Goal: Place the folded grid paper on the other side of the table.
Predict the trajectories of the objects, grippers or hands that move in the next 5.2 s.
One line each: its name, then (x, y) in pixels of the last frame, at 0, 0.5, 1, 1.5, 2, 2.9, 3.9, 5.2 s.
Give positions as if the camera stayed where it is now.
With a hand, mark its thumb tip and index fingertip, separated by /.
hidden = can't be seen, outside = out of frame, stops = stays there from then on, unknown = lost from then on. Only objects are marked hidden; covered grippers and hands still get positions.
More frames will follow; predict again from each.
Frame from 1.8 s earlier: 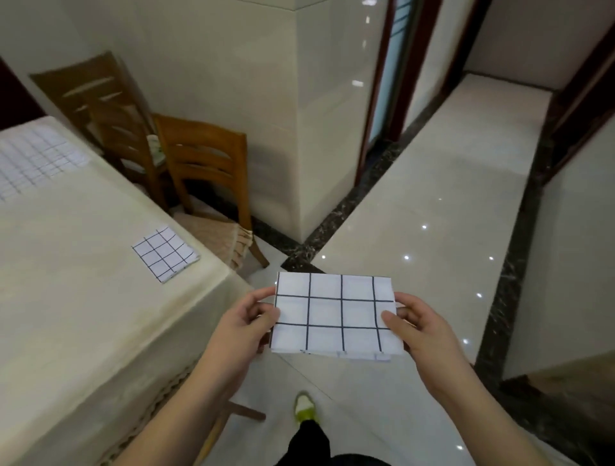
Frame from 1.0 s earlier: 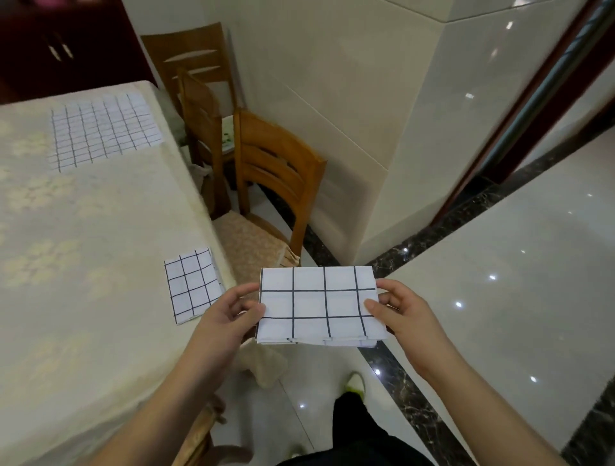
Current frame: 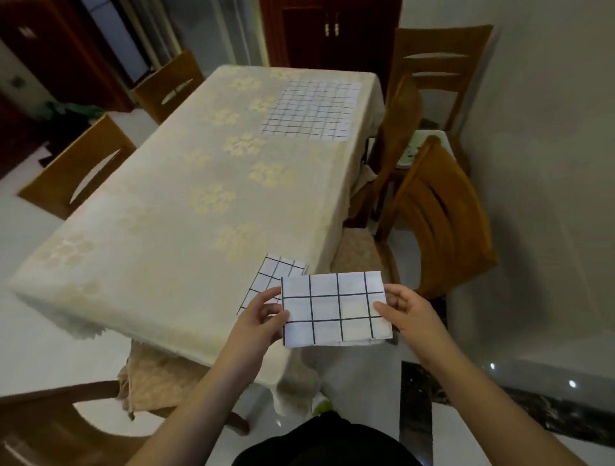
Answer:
white grid paper: (335, 308) (295, 281) (285, 280) (269, 288) stops
left hand: (286, 310)/(285, 290) (261, 301)/(255, 286) (264, 310)/(253, 302) (255, 322)/(246, 319) (248, 323)/(241, 320) (268, 305)/(237, 301) (270, 303)/(233, 299) outside
right hand: (375, 304)/(375, 287) (323, 265)/(320, 255) (300, 258)/(296, 253) (278, 263)/(272, 260) (278, 259)/(274, 254) (272, 279)/(256, 266) (271, 275)/(250, 261) outside

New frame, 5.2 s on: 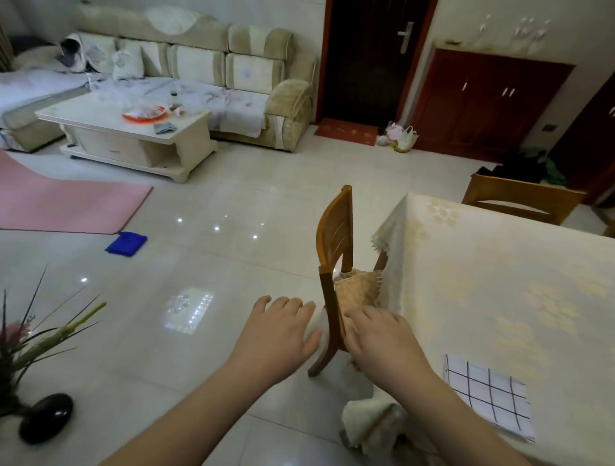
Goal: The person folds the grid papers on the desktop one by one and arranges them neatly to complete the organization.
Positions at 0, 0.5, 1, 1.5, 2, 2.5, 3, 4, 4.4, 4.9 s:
left hand: (322, 324)/(315, 298) (298, 273)/(291, 260) (221, 212)/(226, 214) (218, 173)/(223, 177) (262, 142)/(263, 151) (301, 129)/(301, 138) (330, 122)/(329, 129) (419, 127)/(419, 133) (444, 120)/(444, 126) (478, 124)/(477, 130)
right hand: (344, 319)/(339, 303) (314, 269)/(313, 265) (242, 221)/(250, 220) (232, 190)/(242, 204) (275, 154)/(283, 159) (310, 129)/(317, 142) (338, 128)/(340, 139) (423, 130)/(424, 140) (450, 124)/(450, 135) (481, 129)/(481, 139)

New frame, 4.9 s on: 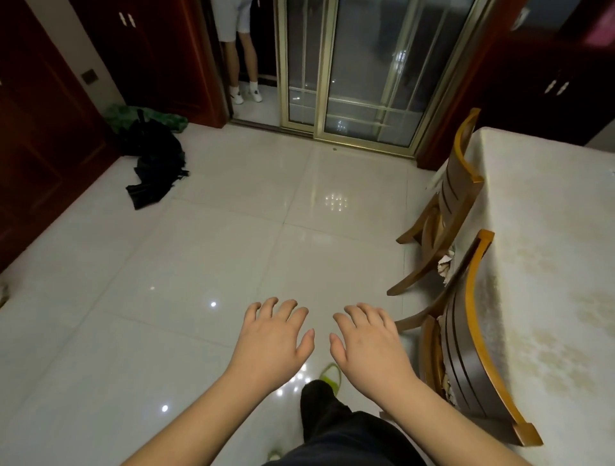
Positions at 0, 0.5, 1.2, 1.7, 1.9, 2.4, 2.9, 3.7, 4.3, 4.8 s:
left hand: (307, 333)/(298, 324) (350, 225)/(339, 224) (344, 140)/(338, 146) (369, 108)/(364, 114) (385, 98)/(380, 104) (413, 80)/(407, 88) (424, 56)/(421, 63) (502, 56)/(499, 64) (559, 57)/(559, 70) (600, 75)/(601, 89)
right hand: (335, 337)/(341, 332) (368, 230)/(371, 238) (360, 146)/(364, 154) (383, 112)/(386, 125) (399, 102)/(401, 116) (421, 85)/(423, 97) (433, 60)/(434, 73) (514, 65)/(518, 73) (565, 61)/(560, 82) (594, 90)/(594, 102)

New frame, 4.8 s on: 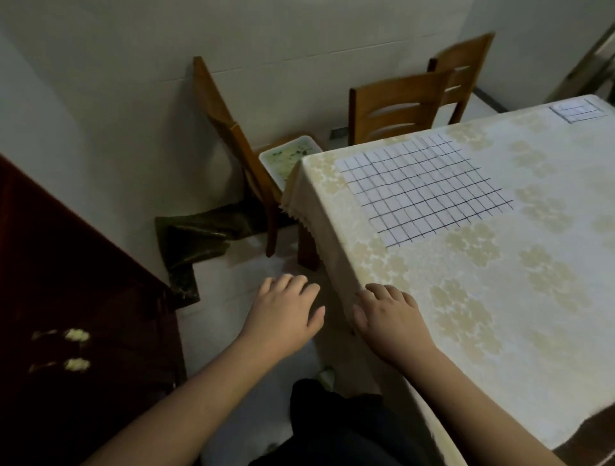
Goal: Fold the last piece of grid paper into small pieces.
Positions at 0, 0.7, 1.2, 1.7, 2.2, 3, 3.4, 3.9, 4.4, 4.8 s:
white grid paper: (424, 187) (424, 187) (424, 187) (415, 184) (429, 214) (444, 247) (445, 246) (456, 240) (485, 206) (502, 180)
left hand: (321, 307)/(312, 291) (397, 185)/(391, 186) (401, 167)/(411, 165) (413, 174)/(422, 174) (425, 205)/(442, 196) (428, 214)/(438, 211) (429, 211)/(429, 214) (433, 198)/(434, 197) (463, 143)/(468, 141) (448, 131)/(452, 132)
right hand: (355, 306)/(358, 296) (417, 210)/(421, 202) (396, 192)/(410, 185) (420, 185)/(443, 181) (438, 223)/(465, 224) (480, 281)/(493, 282) (482, 282)/(485, 284) (502, 278)/(500, 287) (573, 263)/(577, 243) (557, 250)/(559, 238)

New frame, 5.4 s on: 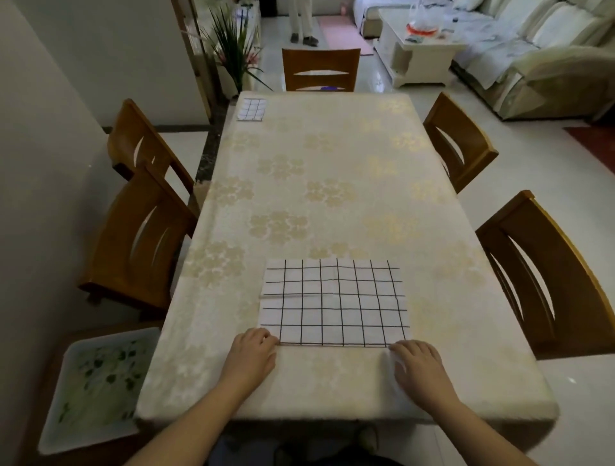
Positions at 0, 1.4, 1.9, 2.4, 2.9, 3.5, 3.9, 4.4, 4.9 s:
white grid paper: (333, 301) (334, 301) (334, 301) (334, 301) (334, 301) (334, 301) (343, 302) (368, 293) (388, 307)
left hand: (270, 372)/(274, 355) (308, 306)/(300, 280) (299, 302)/(292, 275) (278, 347)/(280, 323) (258, 359)/(268, 347) (246, 349)/(261, 341) (288, 323)/(297, 320) (326, 298)/(332, 275) (349, 274)/(340, 259)
right hand: (397, 375)/(390, 356) (361, 302)/(370, 277) (371, 297)/(380, 271) (343, 342)/(347, 321) (342, 356)/(343, 337) (329, 366)/(334, 337) (313, 346)/(325, 320) (385, 315)/(374, 319) (419, 329)/(415, 338)

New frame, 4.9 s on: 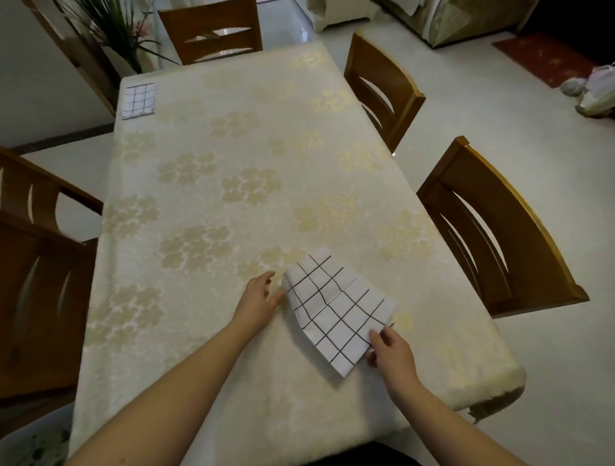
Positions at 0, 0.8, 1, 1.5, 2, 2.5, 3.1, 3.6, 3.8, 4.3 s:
white grid paper: (338, 310) (333, 314) (322, 312) (299, 325) (283, 351) (281, 353) (288, 328) stops
left hand: (284, 288)/(273, 271) (285, 282)/(280, 291) (273, 289)/(267, 298) (238, 334)/(237, 341) (217, 378)/(208, 386) (221, 362)/(213, 376) (219, 348)/(216, 337) (274, 335)/(267, 306) (271, 337)/(254, 304) (227, 317)/(225, 312)
right hand: (372, 332)/(369, 344) (333, 373)/(335, 384) (333, 373)/(330, 382) (317, 381)/(315, 388) (316, 411)/(320, 413) (319, 378)/(316, 390) (339, 320)/(345, 305) (287, 319)/(292, 290) (311, 306)/(319, 277) (347, 301)/(351, 290)

